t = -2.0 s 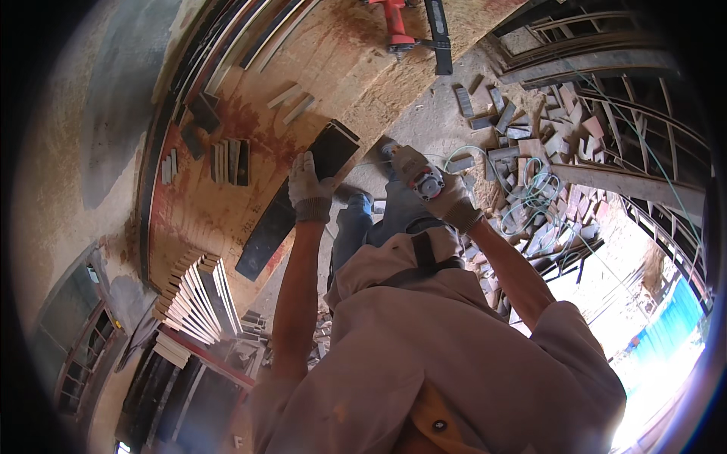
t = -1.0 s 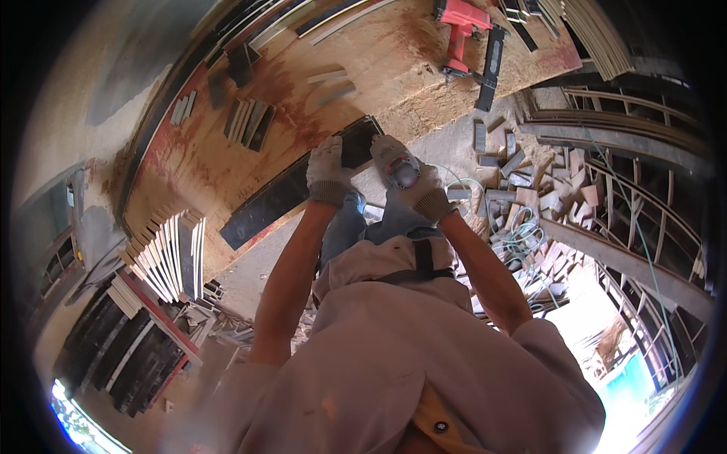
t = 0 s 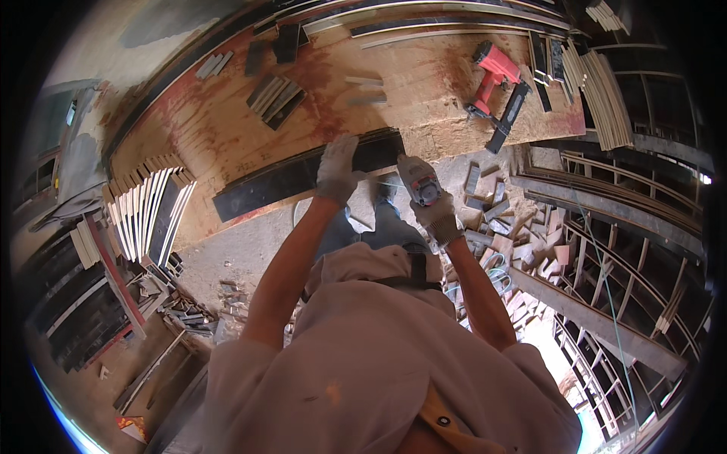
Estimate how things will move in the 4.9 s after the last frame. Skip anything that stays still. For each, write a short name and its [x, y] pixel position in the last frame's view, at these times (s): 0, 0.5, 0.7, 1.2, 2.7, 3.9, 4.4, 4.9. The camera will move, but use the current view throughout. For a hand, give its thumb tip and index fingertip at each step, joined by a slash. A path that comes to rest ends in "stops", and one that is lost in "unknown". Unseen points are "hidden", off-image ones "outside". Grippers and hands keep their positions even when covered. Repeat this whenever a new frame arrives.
gray pneumatic nail gun: [418, 180] [379, 176] [381, 179] [395, 179] [403, 256] [455, 233] [435, 217] [407, 184]
long black board: [302, 174] [302, 174] [302, 174] [288, 176] [156, 220] [166, 213] stops
left hand: [363, 171]/[355, 138] [352, 177]/[344, 144] [353, 176]/[346, 143] [356, 172]/[343, 144] [193, 193]/[182, 182] [370, 170]/[366, 138] stops
right hand: [409, 201]/[418, 194] [377, 197]/[381, 180] [377, 198]/[385, 181] [392, 202]/[391, 189] [396, 270]/[398, 274] [438, 245]/[446, 243] [425, 232]/[435, 220] [401, 202]/[410, 190]

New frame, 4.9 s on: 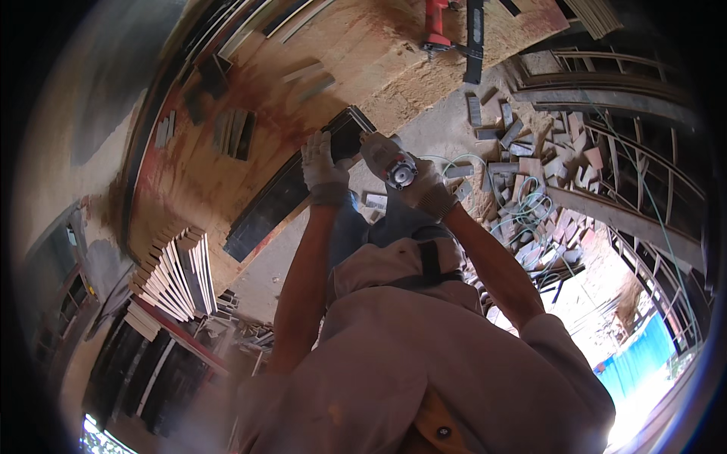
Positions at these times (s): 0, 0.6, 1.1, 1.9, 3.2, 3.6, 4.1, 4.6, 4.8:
gray pneumatic nail gun: [389, 160] [389, 153] [383, 157] [367, 168] [389, 207] [394, 219] [464, 257] [470, 199] [457, 189]
long black board: [284, 193] [284, 193] [284, 193] [284, 193] [205, 281] [195, 285] [190, 278] stops
small black wood block: hidden hidden hidden hidden hidden hidden [230, 125] [342, 131] [345, 133]
left hand: [346, 158]/[327, 132] [350, 156]/[328, 130] [343, 166]/[317, 140] [342, 168]/[317, 141] [201, 265]/[187, 257] [198, 253]/[183, 252] [237, 134]/[221, 129] [344, 156]/[323, 128] [345, 156]/[324, 128]
right hand: [390, 182]/[395, 164] [392, 177]/[397, 154] [380, 182]/[387, 164] [369, 189]/[373, 172] [386, 227]/[398, 216] [391, 245]/[399, 246] [444, 275]/[453, 267] [454, 217]/[460, 217] [444, 209]/[457, 201]

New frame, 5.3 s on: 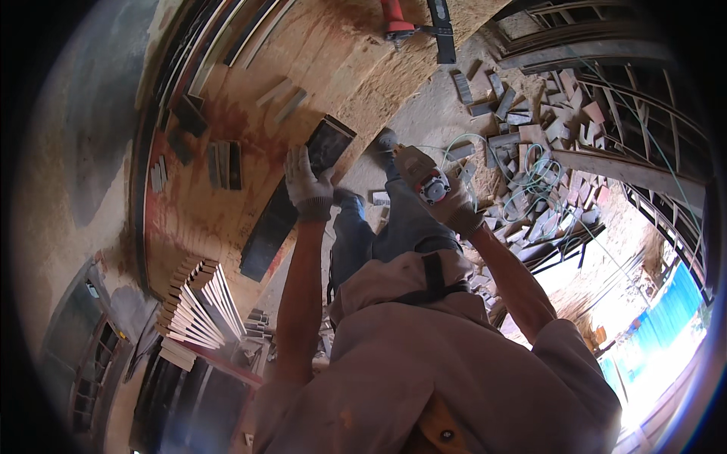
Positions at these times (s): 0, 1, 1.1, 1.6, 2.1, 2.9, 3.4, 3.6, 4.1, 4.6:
gray pneumatic nail gun: [421, 174] [367, 150] [370, 149] [373, 152] [344, 170] [420, 138] [423, 185] [409, 209] [436, 227] [488, 228]
long black board: [279, 213] [279, 213] [279, 213] [279, 213] [279, 213] [280, 221] [222, 316] [219, 314] [215, 305] [215, 305]
small black wood block: [326, 144] [326, 144] [327, 144] [327, 144] [330, 142] [307, 163] hidden hidden hidden hidden
left hand: [330, 168]/[304, 145] [331, 166]/[306, 143] [332, 166]/[307, 142] [333, 168]/[303, 148] [328, 170]/[305, 151] [307, 195]/[278, 177] [218, 302]/[203, 295] [216, 302]/[203, 294] [224, 221]/[206, 221] [232, 165]/[234, 172]
right hand: [423, 197]/[428, 178] [371, 172]/[374, 151] [375, 172]/[378, 151] [376, 181]/[383, 160] [353, 190]/[351, 170] [434, 178]/[419, 166] [421, 207]/[430, 185] [408, 229]/[417, 211] [423, 244]/[432, 233] [475, 245]/[478, 252]

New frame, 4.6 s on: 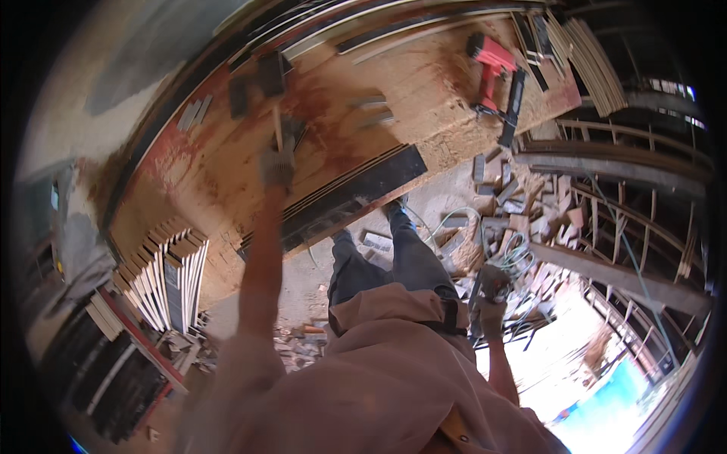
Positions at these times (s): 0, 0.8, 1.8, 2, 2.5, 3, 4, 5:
gray pneumatic nail gun: [492, 284] [488, 253] [490, 234] [482, 226] [460, 214] [445, 201] [429, 189] [404, 195]
small black wood block: [283, 127] [375, 127] [404, 166] [400, 165] [396, 165] [395, 165] [391, 165] [382, 172]
left hand: [289, 142]/[281, 150] [360, 161]/[335, 136] [392, 187]/[382, 155] [390, 188]/[383, 155] [388, 187]/[381, 155] [388, 187]/[380, 155] [387, 185]/[381, 154] [382, 196]/[364, 164]
right hand: [477, 296]/[479, 302] [476, 265]/[480, 269] [477, 248]/[480, 249] [471, 242]/[477, 237] [453, 233]/[463, 222] [443, 221]/[446, 204] [427, 209]/[434, 193] [402, 212]/[411, 196]

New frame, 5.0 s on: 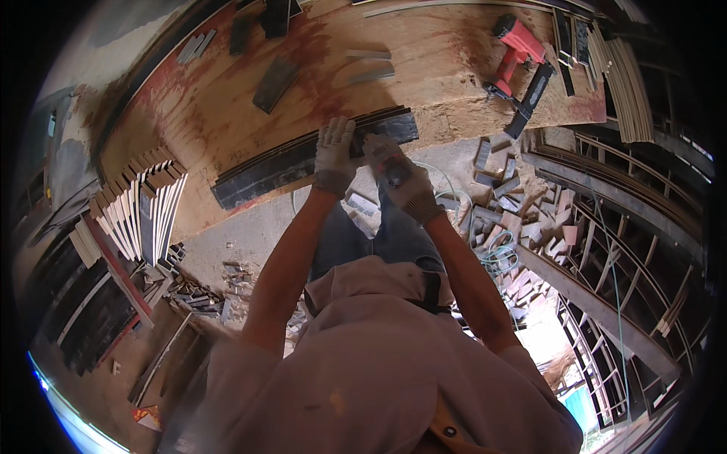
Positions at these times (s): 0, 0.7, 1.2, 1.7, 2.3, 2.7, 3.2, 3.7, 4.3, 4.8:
gray pneumatic nail gun: [386, 160] [396, 164] [453, 186] [471, 177] [554, 214] [568, 243] [562, 236] [559, 238] [582, 231] [588, 238]
long black board: [304, 163] [304, 163] [286, 169] [305, 162] stops
small black wood block: [369, 132] [373, 132] [351, 140] [346, 143] [346, 143] [346, 143] [346, 143] [346, 143] hidden hidden
strip of nails: [370, 75] [370, 75] [370, 75] [370, 75] [370, 75] [370, 75] [379, 71] [370, 65] [558, 155] [595, 233]
left hand: [364, 157]/[352, 120] [369, 157]/[357, 118] [345, 162]/[327, 128] [363, 248]/[354, 171] [347, 132]/[341, 130] [363, 83]/[361, 73] [356, 78]/[356, 66] [352, 75]/[350, 70] [491, 136]/[497, 115] [509, 185]/[528, 151]
right hand: [380, 177]/[393, 162] [391, 186]/[399, 170] [429, 211]/[432, 205] [458, 202]/[443, 177] [548, 226]/[538, 243] [554, 258]/[552, 234] [544, 254]/[538, 223] [539, 258]/[532, 227] [559, 253]/[562, 220] [559, 264]/[560, 232]

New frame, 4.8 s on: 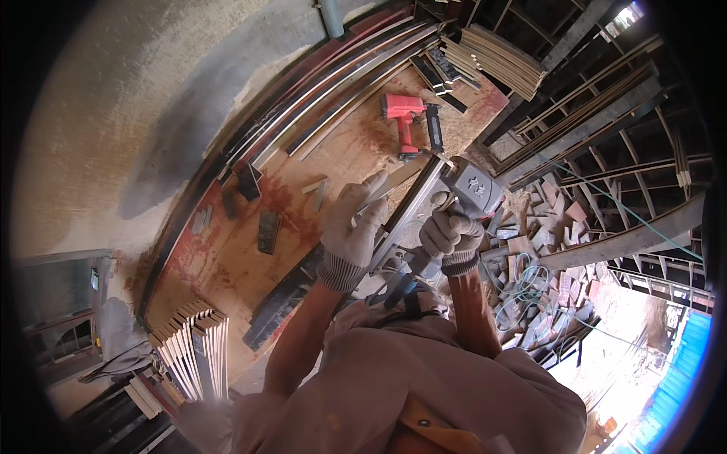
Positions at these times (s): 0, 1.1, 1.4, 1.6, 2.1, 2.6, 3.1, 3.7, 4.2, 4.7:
gray pneumatic nail gun: [463, 187] [466, 191] [462, 199] [458, 203] [421, 213] [336, 274] [342, 270] [410, 258] [403, 288] [436, 299]
long black board: [284, 297] [284, 297] [284, 297] [284, 297] [284, 297] [284, 297] [250, 303] [200, 375] [192, 373] [203, 353]
strip of nails: [398, 178] [421, 195] hidden hidden hidden hidden hidden hidden hidden hidden
left hand: [374, 201]/[370, 178] [406, 208]/[408, 190] [350, 238]/[350, 199] [314, 256]/[328, 220] [336, 273]/[304, 254] [325, 274]/[306, 258] [329, 274]/[305, 256] [229, 346]/[218, 338] [206, 357]/[194, 346] [283, 245]/[261, 237]
right hand: [462, 220]/[437, 201] [462, 226]/[439, 207] [465, 218]/[448, 196] [462, 219]/[444, 201] [415, 240]/[411, 233] [340, 292]/[337, 272] [349, 284]/[345, 271] [412, 277]/[414, 256] [407, 311]/[408, 294] [428, 320]/[432, 310]

